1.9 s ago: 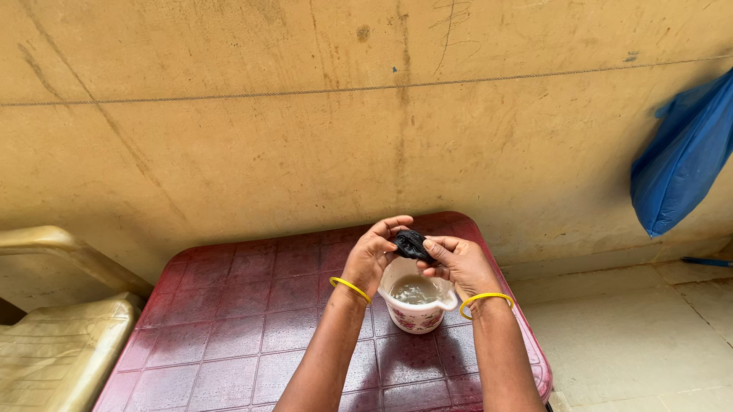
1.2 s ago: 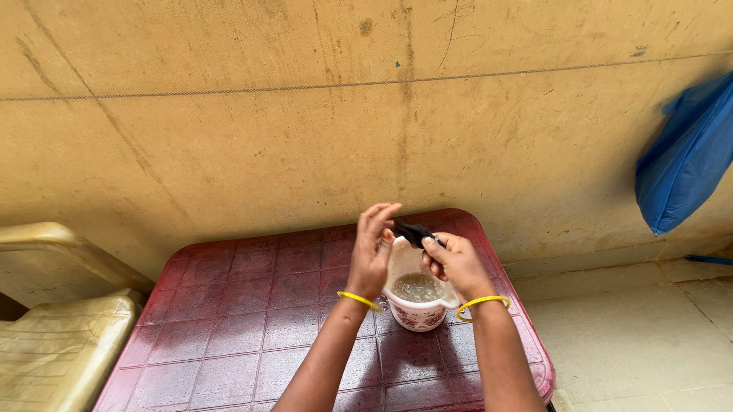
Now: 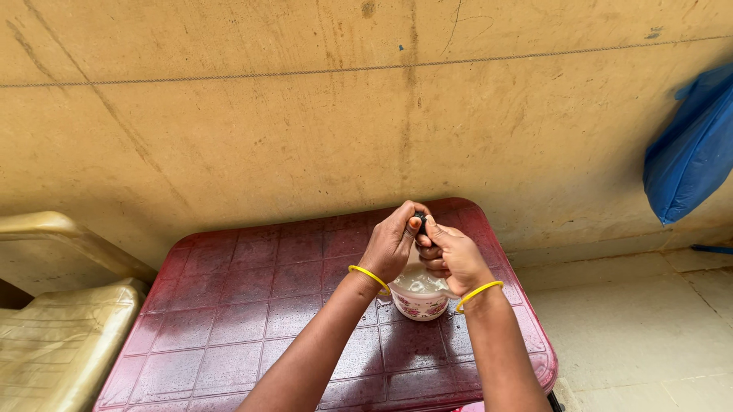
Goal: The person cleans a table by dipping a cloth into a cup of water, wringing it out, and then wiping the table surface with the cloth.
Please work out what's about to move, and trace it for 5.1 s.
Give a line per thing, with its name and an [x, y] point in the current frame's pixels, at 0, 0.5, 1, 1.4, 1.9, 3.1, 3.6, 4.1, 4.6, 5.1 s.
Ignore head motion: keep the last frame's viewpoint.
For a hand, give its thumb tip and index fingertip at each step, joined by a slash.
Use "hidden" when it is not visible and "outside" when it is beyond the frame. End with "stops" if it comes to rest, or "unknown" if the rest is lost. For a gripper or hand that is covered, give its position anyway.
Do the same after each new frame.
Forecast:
black cloth: [420, 220] [413, 223] [400, 230] [387, 257] [372, 285] [367, 278] [332, 294] [307, 280] [300, 267] [327, 272]
white plastic mug with flower print: [420, 288] [420, 288] [420, 288] [420, 288] [446, 202] [445, 180] stops
left hand: [423, 213]/[428, 216] [414, 208]/[416, 218] [388, 219]/[386, 225] [386, 250]/[388, 264] [416, 190]/[416, 194] [299, 305]/[304, 304] [305, 299]/[307, 290] [297, 280]/[305, 282] [261, 267]/[267, 263] [258, 296]/[268, 292]
right hand: [433, 219]/[431, 244] [416, 218]/[428, 234] [425, 220]/[426, 232] [491, 214]/[475, 227] [507, 218]/[491, 228] [376, 280]/[380, 271] [342, 280]/[343, 275] [325, 281]/[323, 274] [357, 260]/[356, 252] [396, 232]/[399, 222]

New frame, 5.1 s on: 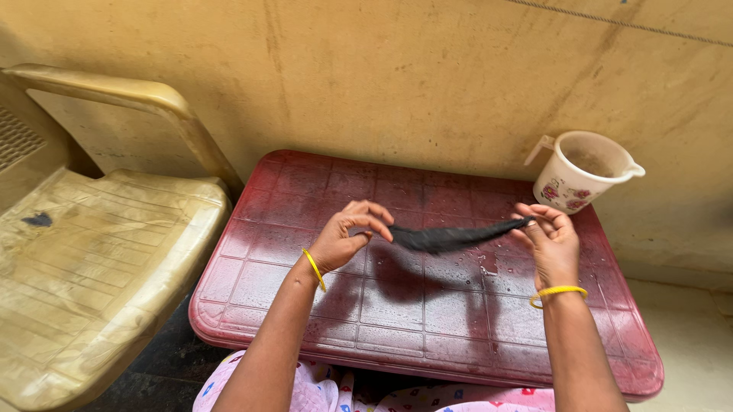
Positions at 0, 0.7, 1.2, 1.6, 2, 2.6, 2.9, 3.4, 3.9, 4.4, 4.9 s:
black cloth: [449, 238] [441, 293] [567, 278] [497, 205] [344, 225] [610, 281] [445, 264] [432, 249] [528, 263] [419, 239] [297, 284]
left hand: [368, 243]/[384, 243] [403, 293]/[410, 294] [396, 268]/[398, 236] [369, 252]/[364, 229] [317, 203]/[299, 186] [364, 261]/[359, 229] [364, 254]/[357, 228] [349, 227]/[342, 212] [482, 297]/[485, 270] [408, 264]/[414, 253] [334, 312]/[318, 291]
right hand: [529, 216]/[534, 207] [473, 316]/[473, 305] [600, 268]/[609, 264] [492, 210]/[498, 202] [300, 245]/[298, 228] [609, 299]/[613, 281] [453, 280]/[445, 262] [443, 253]/[430, 239] [593, 258]/[591, 246] [576, 249]/[574, 241] [568, 257]/[568, 251]

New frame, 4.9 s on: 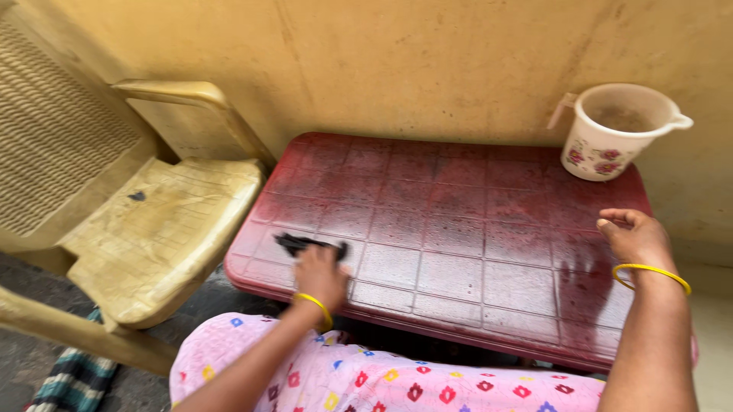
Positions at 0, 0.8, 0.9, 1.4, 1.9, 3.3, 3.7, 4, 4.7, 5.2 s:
black cloth: [309, 246] [495, 162] [470, 148] [314, 145] [271, 225] [363, 199] [586, 282] [391, 254] [598, 312] [532, 241]
left hand: [344, 272]/[331, 254] [513, 181]/[512, 162] [487, 164]/[484, 148] [330, 157]/[322, 143] [271, 243]/[260, 230] [412, 217]/[391, 209] [583, 368]/[579, 320] [360, 277]/[352, 261] [602, 347]/[594, 301] [419, 271]/[444, 263]
right hand: [599, 222]/[602, 216] [579, 244]/[585, 235] [579, 244]/[584, 235] [579, 247]/[588, 238] [573, 238]/[580, 224] [572, 250]/[574, 236] [620, 235]/[622, 227] [605, 241]/[606, 234] [603, 239]/[606, 234] [647, 217]/[642, 211]

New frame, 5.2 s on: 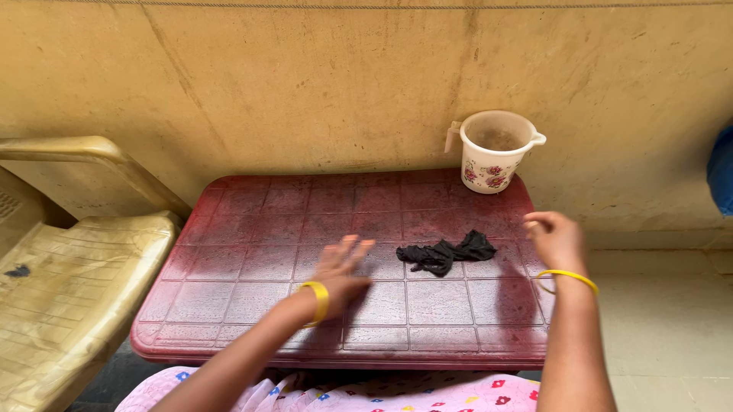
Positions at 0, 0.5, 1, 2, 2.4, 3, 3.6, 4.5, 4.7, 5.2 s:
black cloth: [446, 253] [457, 297] [306, 245] [454, 281] [274, 243] [412, 198] [577, 313] [378, 215] [441, 200] [337, 158]
left hand: [347, 296]/[370, 285] [288, 261]/[292, 252] [254, 226]/[245, 206] [280, 242]/[284, 229] [246, 224]/[244, 210] [299, 254]/[297, 231] unknown
right hand: [528, 221]/[524, 216] [472, 291]/[483, 286] [273, 223]/[270, 237] [469, 278]/[466, 276] [278, 237]/[281, 221] [409, 223]/[419, 211] [572, 336]/[577, 309] [390, 217]/[390, 207] [472, 213]/[477, 199] [320, 180]/[328, 163]

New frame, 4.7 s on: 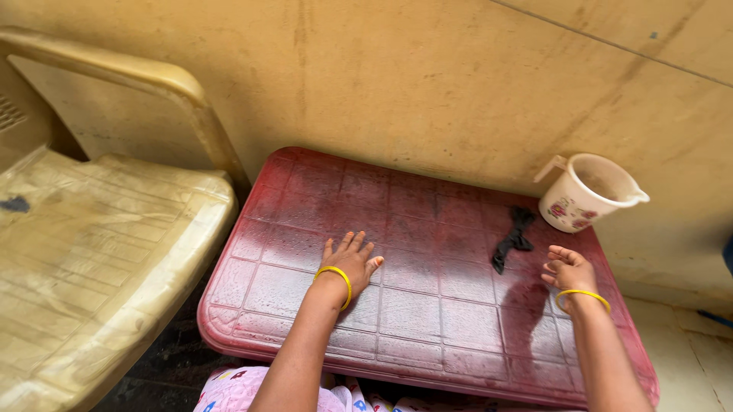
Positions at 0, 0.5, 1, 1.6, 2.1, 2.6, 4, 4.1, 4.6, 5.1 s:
black cloth: [513, 238] [411, 167] [260, 193] [497, 343] [378, 272] [244, 286] [532, 277] [536, 273] [627, 317] outside
white plastic mug with flower print: [585, 193] [585, 193] [585, 193] [585, 193] [585, 193] [585, 193] [585, 193] [585, 193] [581, 211] [600, 294]
left hand: [380, 258]/[371, 242] [365, 220]/[353, 198] [301, 198]/[280, 185] [307, 203]/[307, 202] [289, 200]/[296, 200] [296, 204]/[302, 208] [566, 256]/[584, 222] [585, 247]/[610, 211] [585, 224]/[589, 224] [560, 298]/[568, 304]
right hand: [550, 260]/[553, 246] [384, 185]/[393, 169] [278, 211]/[269, 203] [529, 338]/[528, 341] [418, 231]/[404, 222] [260, 341]/[251, 322] [528, 306]/[518, 289] [535, 299]/[527, 280] [647, 308]/[645, 301] outside

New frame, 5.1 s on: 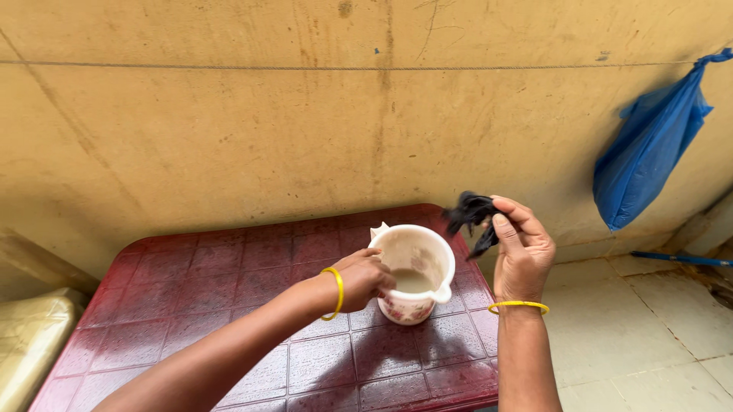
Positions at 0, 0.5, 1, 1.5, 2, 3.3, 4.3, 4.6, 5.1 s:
black cloth: [473, 217] [386, 293] [395, 270] [405, 245] [411, 245] [403, 240] [398, 242] [399, 246] [396, 238]
white plastic mug with flower print: [410, 276] [398, 291] stops
left hand: [378, 292]/[386, 294] [392, 283]/[407, 287] [398, 293]/[409, 295] [394, 218]/[408, 211] [380, 246]/[384, 227] [394, 238]/[406, 229] [394, 245]/[395, 250] [404, 249]/[402, 263] [398, 238]/[400, 248]
right hand: [494, 217]/[497, 202] [455, 225]/[448, 220] [450, 227]/[445, 223] [418, 256]/[412, 230] [425, 242]/[420, 233] [403, 250]/[407, 227] [400, 239]/[410, 232] [404, 226]/[413, 241] [411, 223]/[411, 223]

